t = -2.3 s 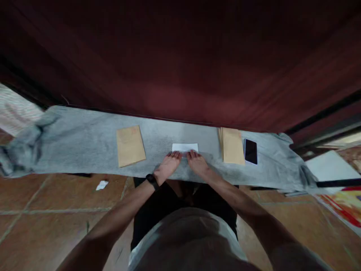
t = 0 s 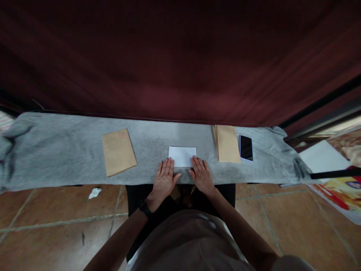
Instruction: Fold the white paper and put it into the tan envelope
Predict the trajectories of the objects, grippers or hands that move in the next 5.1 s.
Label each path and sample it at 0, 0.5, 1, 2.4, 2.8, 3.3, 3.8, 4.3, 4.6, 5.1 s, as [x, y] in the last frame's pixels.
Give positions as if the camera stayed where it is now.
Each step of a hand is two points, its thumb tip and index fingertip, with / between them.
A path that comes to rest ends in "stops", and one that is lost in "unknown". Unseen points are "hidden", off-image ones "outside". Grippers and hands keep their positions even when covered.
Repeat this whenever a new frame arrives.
folded white paper: [182, 157] [182, 156] [182, 156] [183, 144] [183, 160] stops
left hand: [179, 174]/[175, 161] [184, 165]/[185, 154] [181, 164]/[181, 153] [169, 149]/[175, 147] [168, 169]/[178, 164] [187, 164]/[187, 154] [178, 166]/[177, 155] [184, 164]/[182, 153] [179, 163]/[175, 152] [182, 181]/[180, 167]
right hand: [190, 171]/[191, 159] [189, 167]/[189, 157] [185, 159]/[184, 150] [200, 148]/[194, 146] [199, 169]/[192, 165] [195, 163]/[189, 157] [185, 164]/[186, 154] [188, 164]/[189, 154] stops

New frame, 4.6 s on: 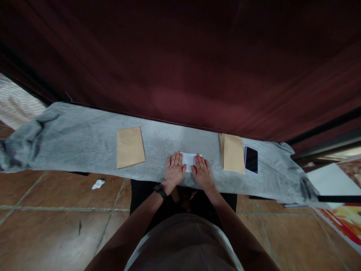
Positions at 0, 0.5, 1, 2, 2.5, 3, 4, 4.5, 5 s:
left hand: [184, 165]/[182, 154] [186, 182]/[186, 169] [187, 184]/[186, 170] [188, 189]/[184, 171] [188, 167]/[187, 161] [185, 166]/[182, 155] [182, 185]/[181, 170] [183, 186]/[181, 171] [173, 164]/[172, 153]
right hand: [193, 168]/[195, 157] [193, 167]/[195, 157] [194, 167]/[196, 157] [179, 163]/[176, 157] [191, 167]/[189, 158] [197, 167]/[201, 157] [195, 177]/[196, 166] [197, 157]/[194, 154] [199, 169]/[193, 168]

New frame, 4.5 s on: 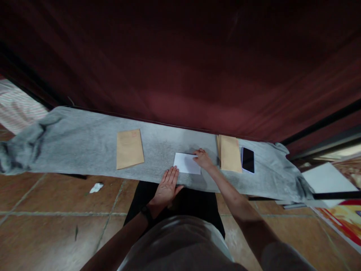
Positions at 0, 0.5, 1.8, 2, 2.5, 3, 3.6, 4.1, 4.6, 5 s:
left hand: [182, 186]/[180, 171] [172, 163]/[170, 153] [181, 175]/[178, 165] [180, 176]/[177, 164] [187, 190]/[183, 176] [184, 188]/[183, 175] [183, 176]/[182, 165] [177, 165]/[180, 159] [178, 158]/[179, 155] [176, 164]/[184, 160]
right hand: [195, 157]/[192, 155] [197, 169]/[191, 168] [196, 173]/[196, 163] [199, 173]/[197, 164] [199, 173]/[198, 164] [194, 182]/[192, 171] [198, 184]/[196, 172] [196, 161]/[193, 156] [197, 154]/[195, 153] [201, 168]/[196, 166]

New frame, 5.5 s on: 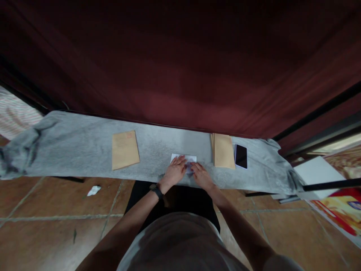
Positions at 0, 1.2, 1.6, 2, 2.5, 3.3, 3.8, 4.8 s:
left hand: [182, 169]/[187, 162] [181, 172]/[178, 162] [177, 176]/[179, 165] [182, 182]/[178, 170] [182, 180]/[180, 169] [184, 180]/[180, 165] unknown
right hand: [197, 174]/[190, 171] [185, 166]/[187, 158] [173, 166]/[171, 159] [173, 165]/[173, 158] [189, 169]/[193, 160] [189, 170]/[193, 160] [193, 172]/[194, 163] [192, 166]/[195, 162]

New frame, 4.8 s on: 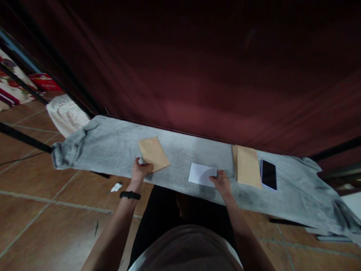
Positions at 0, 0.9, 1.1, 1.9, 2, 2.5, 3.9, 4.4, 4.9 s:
tan envelope: hidden [172, 157] [173, 155] [178, 154] [177, 154] [178, 165] [179, 170] [206, 202] [175, 188]
right hand: [212, 177]/[216, 174] [188, 161]/[187, 160] [189, 159]/[186, 156] [199, 155]/[196, 151] [203, 156]/[201, 150] [204, 167]/[202, 163] [197, 171]/[191, 171] unknown

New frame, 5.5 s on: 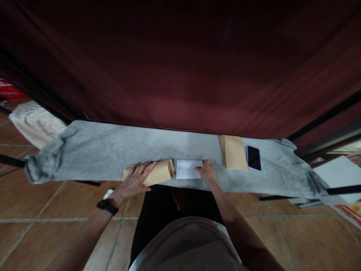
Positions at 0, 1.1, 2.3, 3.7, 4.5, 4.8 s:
tan envelope: [149, 175] [151, 172] [170, 169] [182, 156] [186, 154] [187, 154]
left hand: [149, 185]/[155, 163] [152, 184]/[155, 160] [168, 182]/[175, 160] [185, 172]/[179, 167] [181, 172]/[181, 164] [181, 172]/[184, 166]
right hand: [197, 169]/[202, 164] [197, 165]/[195, 168] [187, 168]/[183, 171] [191, 167]/[191, 163] [195, 172]/[194, 166] [194, 172]/[191, 166]

